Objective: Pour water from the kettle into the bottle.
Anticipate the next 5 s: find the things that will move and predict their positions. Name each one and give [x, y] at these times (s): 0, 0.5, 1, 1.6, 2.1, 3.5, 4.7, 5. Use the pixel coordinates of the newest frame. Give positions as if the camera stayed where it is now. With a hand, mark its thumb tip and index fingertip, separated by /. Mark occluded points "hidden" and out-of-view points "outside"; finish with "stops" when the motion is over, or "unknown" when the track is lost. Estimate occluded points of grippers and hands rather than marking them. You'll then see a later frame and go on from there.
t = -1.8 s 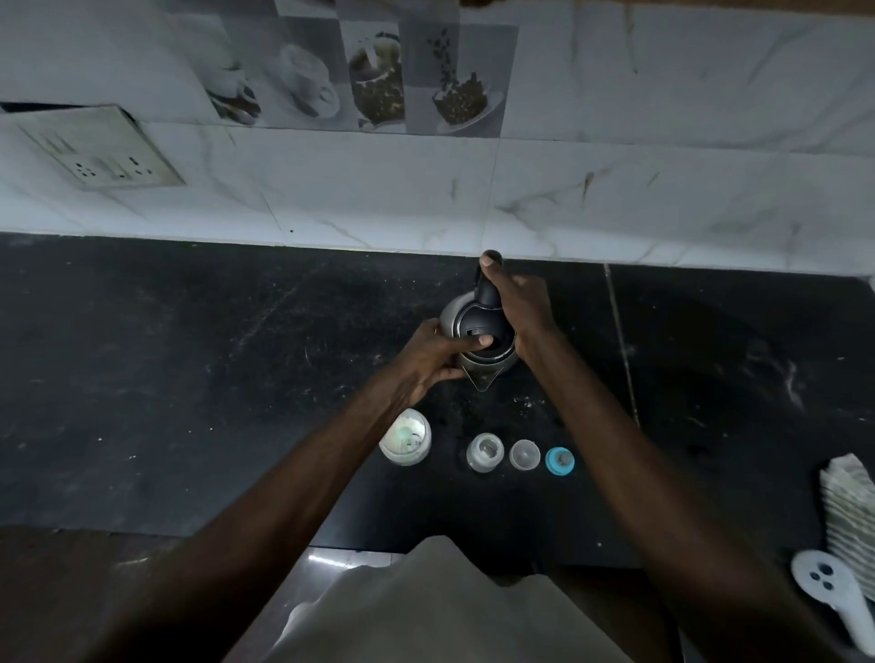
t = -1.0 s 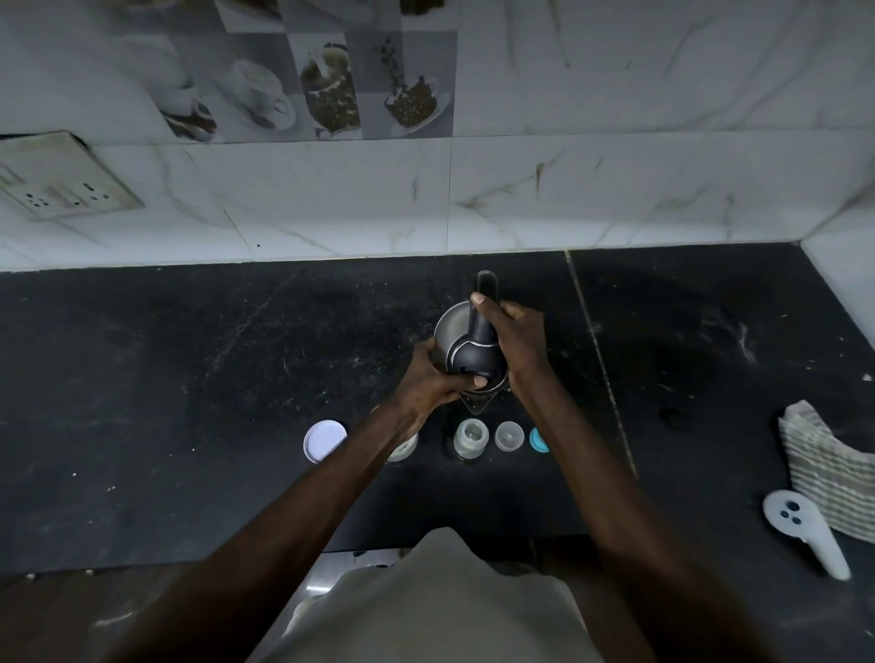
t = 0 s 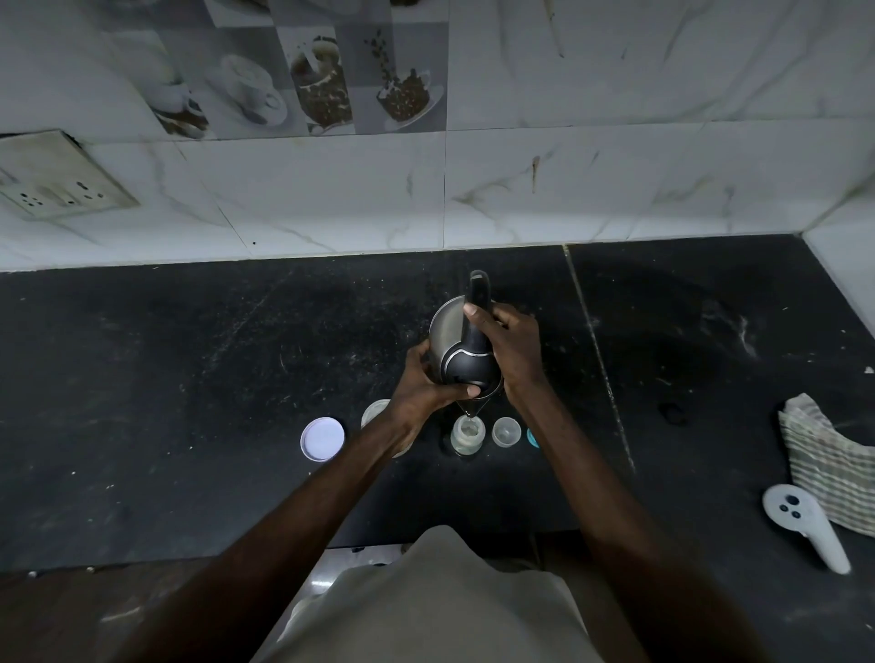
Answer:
steel electric kettle: [468, 350] [468, 351] [467, 350] [468, 351] [468, 352] [458, 330] [435, 316] [434, 316]
left hand: [480, 394]/[442, 348] [479, 399]/[440, 351] [478, 399]/[440, 351] [479, 400]/[440, 350] [478, 401]/[439, 351] [465, 340]/[455, 331] [435, 290]/[429, 294] [435, 284]/[424, 294]
right hand: [467, 309]/[468, 314] [467, 314]/[471, 322] [466, 314]/[468, 318] [466, 315]/[473, 328] [467, 315]/[474, 328] [451, 264]/[455, 288] [422, 236]/[431, 256] [432, 238]/[430, 259]

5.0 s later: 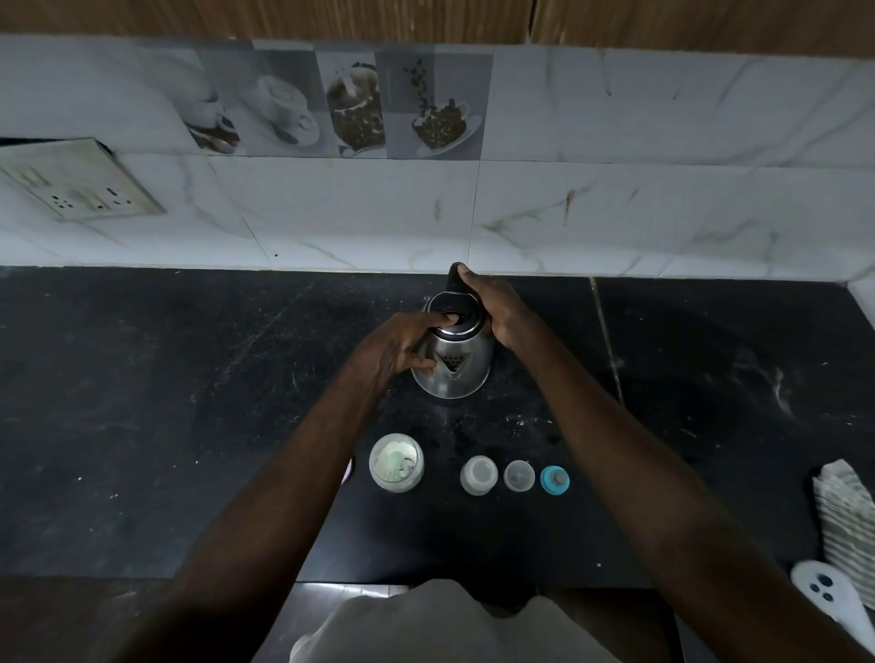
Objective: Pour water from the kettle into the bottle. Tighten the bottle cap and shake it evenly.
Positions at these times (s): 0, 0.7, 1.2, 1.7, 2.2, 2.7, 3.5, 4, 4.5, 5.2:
blue nipple ring: [554, 480] [545, 465] [539, 453] [475, 471] [475, 477] stops
left hand: [457, 321]/[445, 327] [495, 512]/[484, 448] [488, 483]/[479, 460] [485, 487]/[480, 463] [490, 486]/[480, 466] [488, 489]/[476, 462] [488, 482]/[478, 464] [485, 479]/[478, 462] [479, 476]/[470, 463] [479, 485]/[471, 463]
right hand: [457, 271]/[454, 291] [536, 488]/[513, 442] [539, 458]/[543, 437] [474, 482]/[482, 457] [479, 480]/[478, 457] [491, 483]/[470, 457] [479, 476]/[476, 447] [507, 479]/[475, 467] [497, 475]/[468, 472] [494, 485]/[478, 462]

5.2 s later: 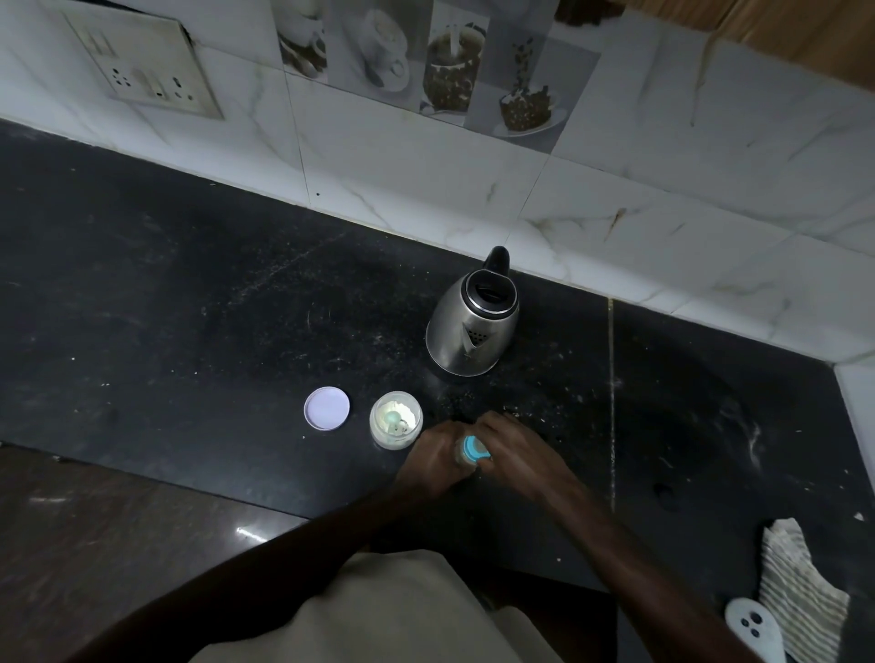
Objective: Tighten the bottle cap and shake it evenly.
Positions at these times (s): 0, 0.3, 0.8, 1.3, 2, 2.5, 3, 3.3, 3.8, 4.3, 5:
clear plastic bottle cap: hidden hidden hidden hidden [505, 461] [497, 460] [496, 415] [484, 442] [484, 440] [495, 431] [471, 448]
right hand: [489, 461]/[477, 437] [473, 453]/[476, 426] [472, 449]/[489, 432] [483, 455]/[480, 427] [515, 446]/[529, 448] [505, 472]/[505, 442] [492, 432]/[508, 406] [489, 467]/[483, 416] [490, 459]/[485, 417] [496, 451]/[494, 409] [485, 453]/[474, 429]

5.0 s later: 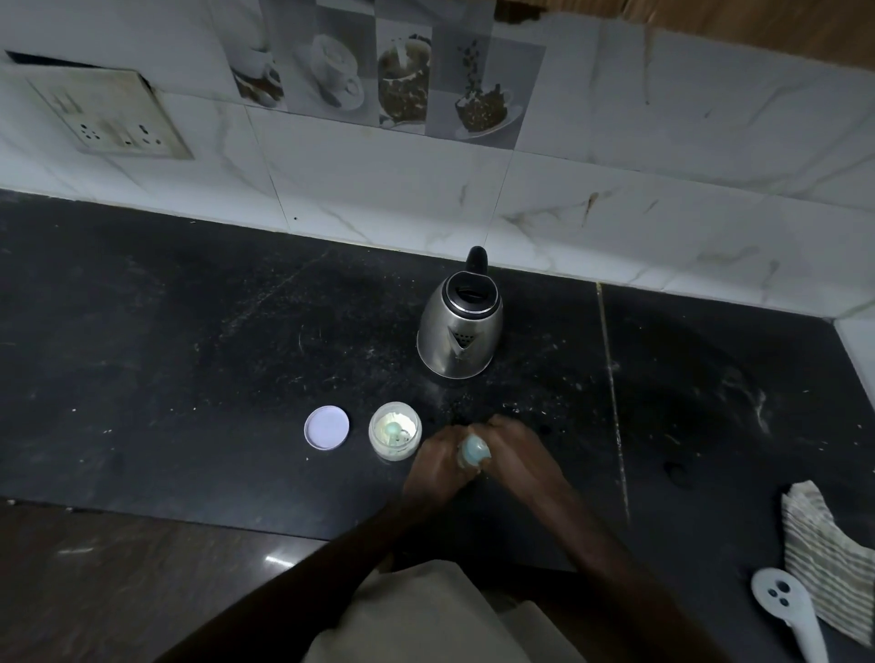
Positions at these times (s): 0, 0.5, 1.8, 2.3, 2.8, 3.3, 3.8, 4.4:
translucent baby bottle: [465, 462] [470, 460] [516, 435] [547, 407] [541, 419] [504, 438] [480, 439] [488, 437]
blue nipple ring: [470, 455] [476, 452] [535, 393] [592, 386] [583, 401] [534, 411] [504, 410] [515, 409]
clear plastic bottle cap: [474, 450] [479, 448] [545, 372] [623, 375] [613, 390] [553, 393] [521, 392] [531, 389]
left hand: [481, 457]/[474, 436] [485, 468]/[479, 439] [491, 402]/[520, 390] [419, 379]/[457, 383] [428, 386]/[470, 392] [424, 386]/[465, 393] [426, 381]/[476, 389] [430, 383]/[476, 392]
right hand: [485, 453]/[472, 431] [474, 471]/[479, 403] [496, 452]/[563, 351] [519, 420]/[630, 358] [514, 426]/[616, 374] [487, 438]/[567, 371] [467, 462]/[540, 372] [477, 451]/[561, 377]

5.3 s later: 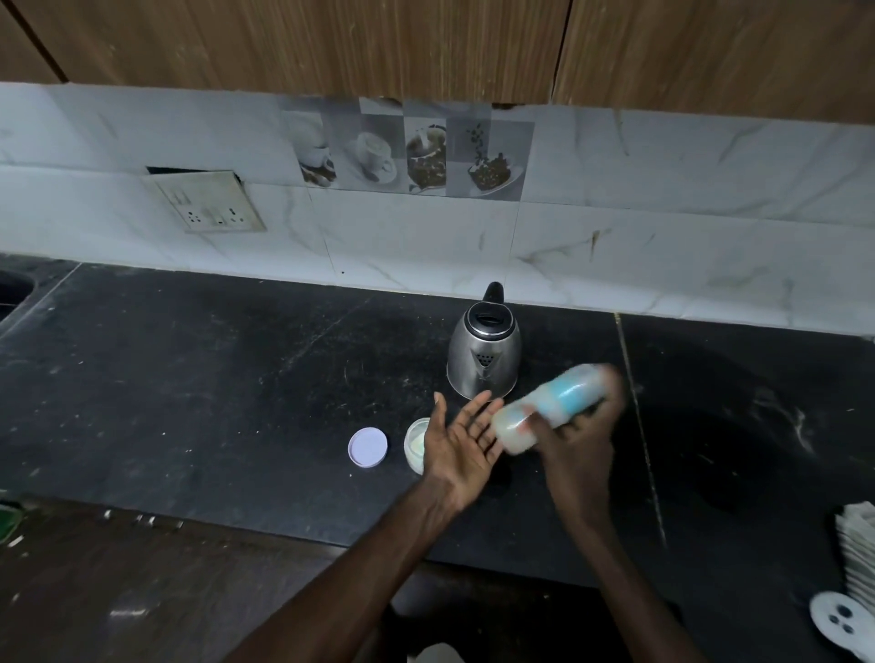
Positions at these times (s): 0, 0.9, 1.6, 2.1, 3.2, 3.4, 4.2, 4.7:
translucent baby bottle: [529, 418] [558, 396] [569, 397] [496, 436] [545, 412] [516, 433] [479, 450] [505, 423]
blue nipple ring: [567, 395] [607, 375] [623, 388] [526, 401] [598, 397] [557, 401] [513, 415] [549, 403]
clear plastic bottle cap: [588, 383] [632, 366] [650, 385] [541, 383] [623, 391] [578, 386] [529, 398] [571, 392]
right hand: [526, 411]/[602, 363] [560, 388]/[648, 351] [568, 391]/[662, 370] [492, 428]/[558, 364] [542, 402]/[629, 370] [524, 416]/[601, 366] [485, 434]/[543, 380] [507, 413]/[575, 375]

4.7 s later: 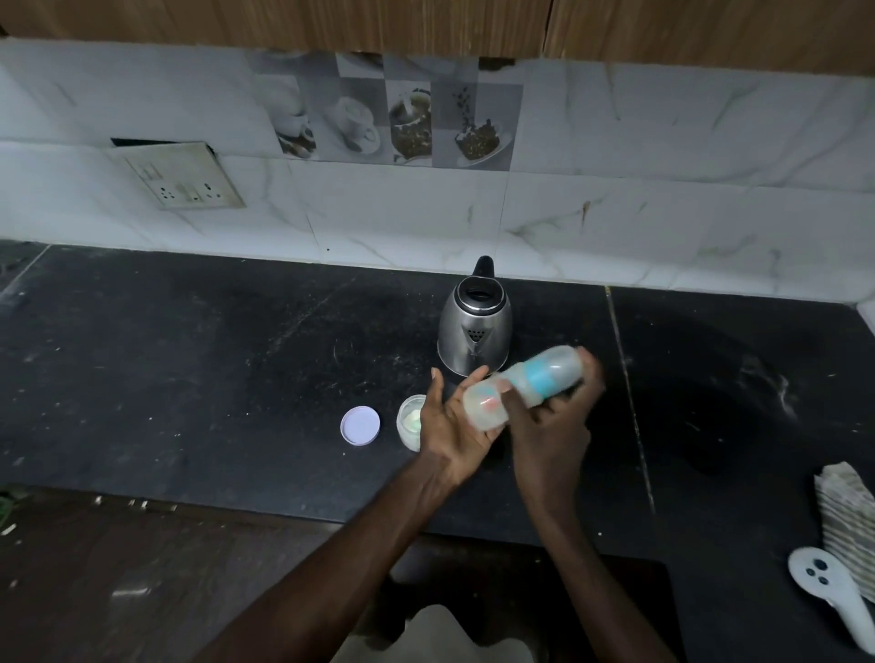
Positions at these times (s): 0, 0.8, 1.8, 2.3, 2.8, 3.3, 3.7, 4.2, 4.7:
translucent baby bottle: [498, 398] [540, 379] [486, 425] [525, 387] [493, 430] [522, 419] [498, 426] [521, 407] [506, 408]
blue nipple ring: [541, 377] [592, 360] [519, 389] [581, 363] [529, 397] [560, 377] [527, 386] [570, 375] [549, 376]
clear plastic bottle cap: [563, 365] [618, 352] [534, 373] [608, 353] [547, 380] [578, 358] [544, 365] [594, 359] [572, 360]
left hand: [442, 373]/[486, 382] [447, 361]/[489, 372] [451, 378]/[496, 388] [447, 376]/[497, 381] [452, 373]/[501, 381] [452, 366]/[502, 373] [452, 369]/[501, 378] [448, 376]/[493, 383] [449, 376]/[493, 383]
right hand: [499, 388]/[567, 348] [551, 370]/[638, 342] [477, 442]/[543, 352] [525, 395]/[627, 332] [497, 419]/[557, 359] [531, 414]/[587, 335] [501, 427]/[559, 346] [528, 404]/[612, 340] [511, 398]/[591, 341]

